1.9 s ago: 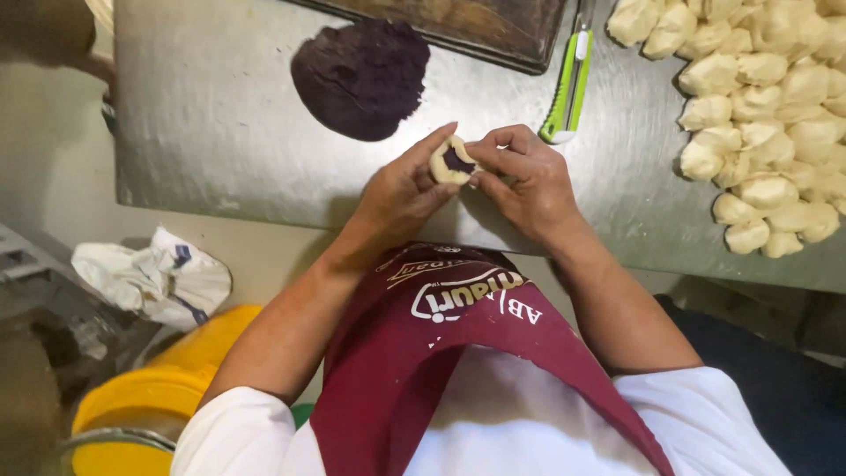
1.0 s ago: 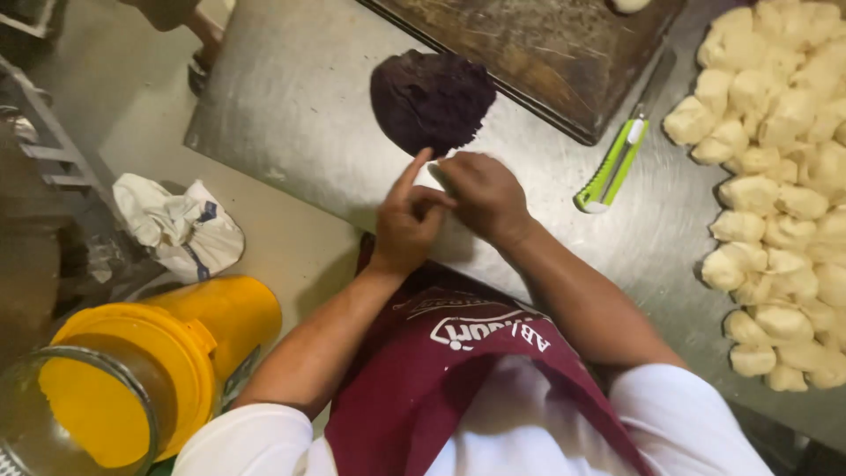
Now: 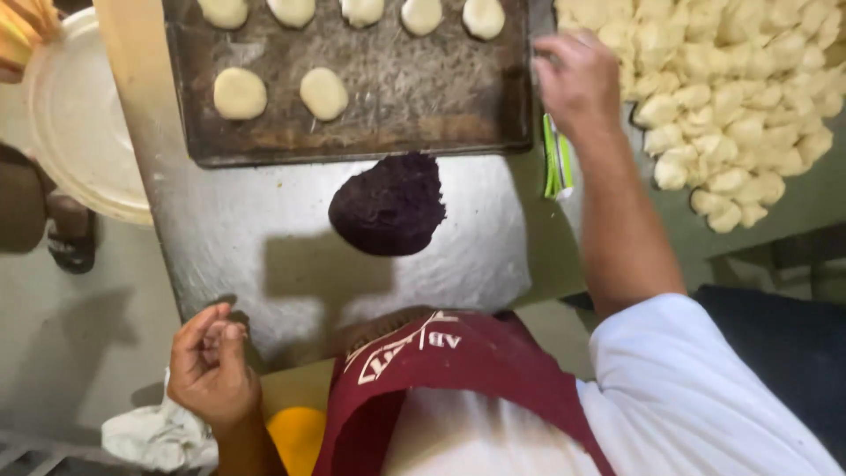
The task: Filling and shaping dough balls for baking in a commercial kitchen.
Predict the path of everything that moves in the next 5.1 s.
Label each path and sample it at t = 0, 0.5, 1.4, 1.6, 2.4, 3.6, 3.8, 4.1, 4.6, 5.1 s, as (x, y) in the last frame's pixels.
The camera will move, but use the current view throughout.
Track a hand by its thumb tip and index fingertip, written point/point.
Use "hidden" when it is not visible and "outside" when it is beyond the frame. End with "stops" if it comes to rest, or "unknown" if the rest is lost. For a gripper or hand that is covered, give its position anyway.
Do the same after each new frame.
filled dough ball: hidden hidden (527, 246) (473, 286) (314, 305) (510, 241) (527, 247) (527, 232) (527, 241) (473, 232)
left hand: (230, 324)/(214, 313) (398, 334)/(397, 328) (525, 248)/(510, 241) (473, 286)/(444, 256) (314, 300)/(303, 287) (503, 236)/(490, 213) (527, 243)/(504, 211) (535, 245)/(516, 212) (522, 245)/(522, 218) (468, 262)/(448, 234)
right hand: (536, 65)/(532, 54) (401, 64)/(391, 54) (458, 202)/(445, 189) (421, 207)/(393, 182) (446, 187)/(428, 175) (521, 225)/(506, 207) (534, 235)/(528, 223) (531, 231)/(526, 220) (517, 237)/(508, 206) (471, 221)/(462, 216)

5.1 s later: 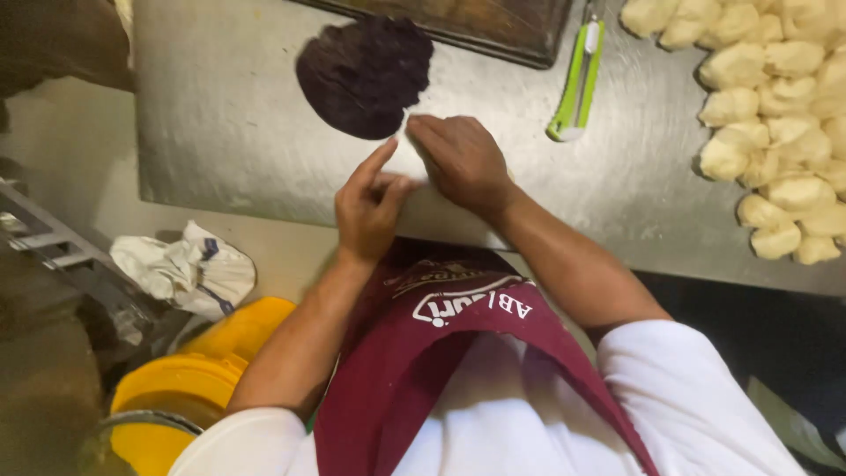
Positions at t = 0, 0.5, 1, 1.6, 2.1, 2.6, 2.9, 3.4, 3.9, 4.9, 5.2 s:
filled dough ball: (420, 145) (510, 106) outside stops
left hand: (416, 187)/(406, 149) (254, 81)/(248, 60) outside outside (520, 149)/(530, 119) (445, 186)/(448, 161) (453, 166)/(457, 144) (478, 179)/(485, 154) (443, 152)/(450, 131) (601, 25)/(608, 0) outside
right hand: (429, 138)/(423, 131) (511, 126)/(509, 102) outside (699, 69)/(706, 58) (725, 3)/outside outside outside outside outside outside outside

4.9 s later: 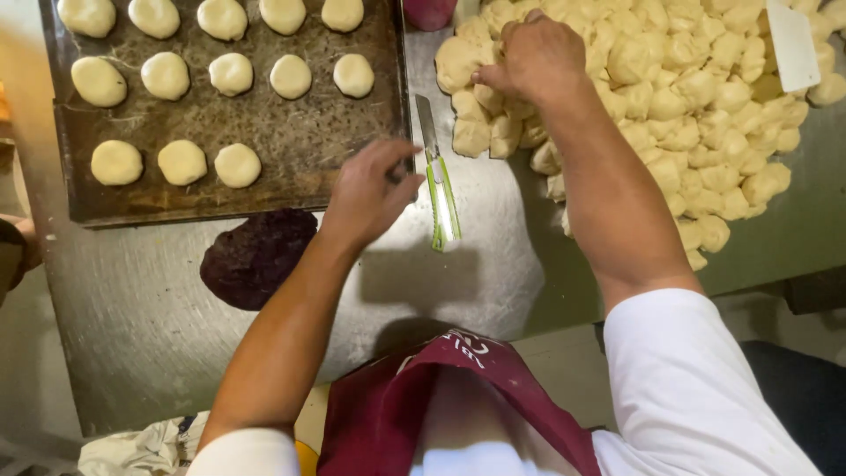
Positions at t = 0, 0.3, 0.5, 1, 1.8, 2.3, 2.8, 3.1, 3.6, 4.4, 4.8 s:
small dough lump: hidden hidden (524, 160) (529, 229) (535, 216) stops
round dough piece: hidden hidden hidden hidden (281, 317) (304, 372) (333, 309) (363, 294) stops
flat dough scrap: hidden hidden hidden hidden hidden hidden (511, 307) (467, 308) stops
elongated dough piece: hidden hidden hidden hidden (410, 223) (418, 221) (418, 221) (424, 181) (430, 161) (463, 279) (459, 277)
left hand: (420, 174)/(421, 151) (463, 65)/(443, 37) (477, 28)/(463, 22) (480, 70)/(463, 31) (248, 361)/(215, 390) (286, 387)/(261, 356) (347, 322)/(352, 301) (431, 201)/(422, 177) (436, 122)/(427, 119) (469, 276)/(458, 263) (453, 105)/(447, 76)
right hand: (471, 79)/(509, 56) (485, 64)/(504, 54) (506, 153)/(515, 157) (531, 240)/(534, 229) (425, 169)/(426, 168) (372, 357)/(318, 293) (494, 310)/(479, 293) (486, 210)/(482, 196) (457, 105)/(450, 91) (493, 74)/(496, 82) (486, 110)/(471, 80)

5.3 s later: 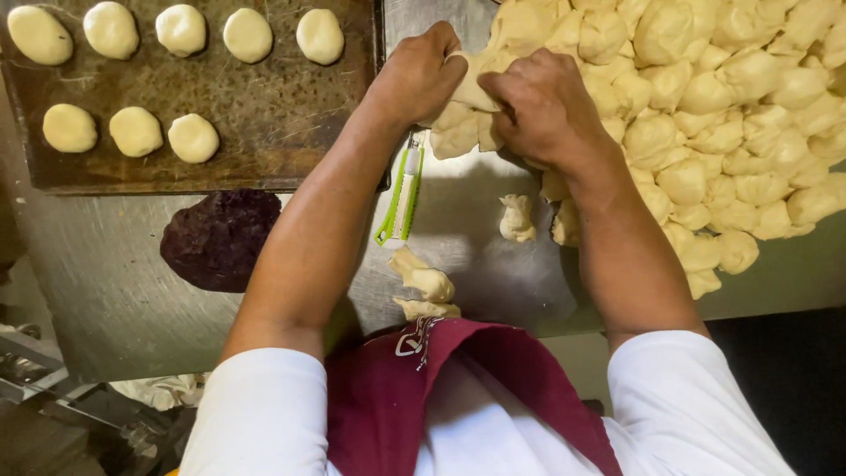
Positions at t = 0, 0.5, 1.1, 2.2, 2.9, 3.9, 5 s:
round dough piece: (322, 288) (322, 288) (322, 288) (322, 288) (233, 334) (228, 346) (277, 309)
round dough piece: (469, 79) (333, 86) (468, 248) stops
pinch of purple filling: hidden hidden hidden hidden (301, 220) (228, 353) hidden
left hand: (463, 61)/(453, 61) (293, 68)/(278, 64) (442, 264)/(460, 242) (253, 324)/(256, 308) (232, 336)/(229, 317) (232, 375)/(233, 298) (290, 321)/(275, 293)
right hand: (507, 109)/(492, 89) (474, 94)/(471, 82) (511, 111)/(508, 107) (238, 253)/(221, 231) (304, 218)/(283, 207) (234, 368)/(217, 346) (257, 297)/(230, 280)

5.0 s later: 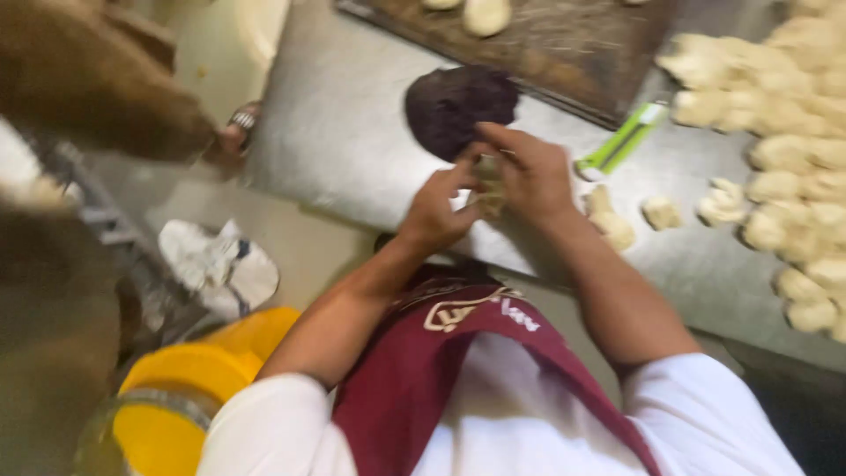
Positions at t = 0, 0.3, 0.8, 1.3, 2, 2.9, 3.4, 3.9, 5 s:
round dough piece: (488, 188) (509, 133) (553, 20) hidden hidden hidden hidden hidden hidden
elongated dough piece: (605, 216) (605, 216) (605, 216) (605, 216) (605, 216) (605, 216) (608, 207) (647, 222) (621, 214)
round dough piece: (661, 212) (661, 212) (661, 212) (661, 212) (531, 229) (534, 226) (449, 207) (509, 206) (492, 213)
left hand: (480, 209)/(482, 178) (379, 224)/(355, 185) (326, 231)/(326, 210) (358, 264)/(370, 256) (391, 311)/(404, 301) (521, 238)/(527, 211) (448, 217)/(450, 201) (522, 212)/(514, 201) (502, 218)/(502, 188)
right hand: (480, 169)/(474, 141) (439, 164)/(428, 153) (561, 56)/(556, 24) (635, 261)/(638, 250) (539, 230)/(550, 208) (611, 149)/(578, 119) (616, 220)/(617, 206) (675, 230)/(659, 218) (627, 205)/(627, 210)

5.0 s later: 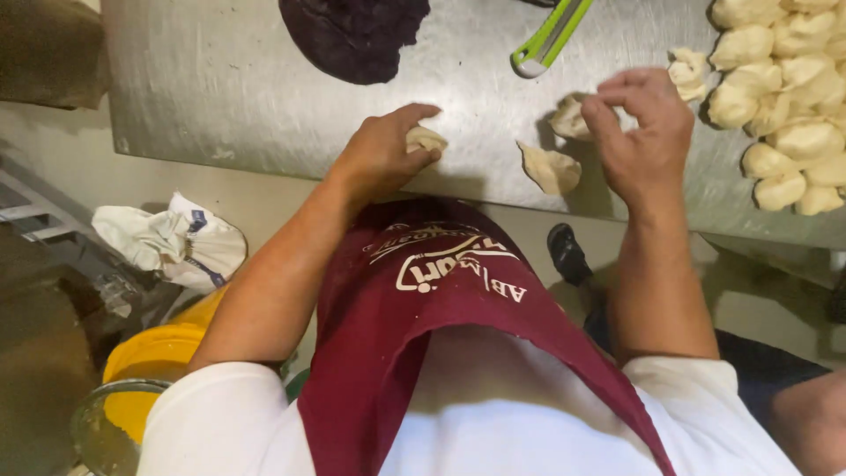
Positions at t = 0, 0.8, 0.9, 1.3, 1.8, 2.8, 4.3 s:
round dough piece: (424, 140) (426, 136) (435, 139) (368, 169) (364, 128) (431, 129) (415, 117)
mound of purple filling: (352, 32) (352, 32) (352, 32) (352, 32) (352, 32) (352, 32) (387, 15)
left hand: (436, 144)/(433, 108) (418, 190)/(433, 132) (425, 158)/(437, 106) (377, 170)/(373, 158) (354, 122)/(362, 116) (425, 131)/(429, 118) (369, 70)/(357, 13)
right hand: (576, 105)/(576, 111) (462, 64)/(449, 51) (456, 55)/(456, 41) (411, 34)/outside (434, 51)/(439, 27) (436, 135)/(434, 125) (445, 85)/(450, 56)

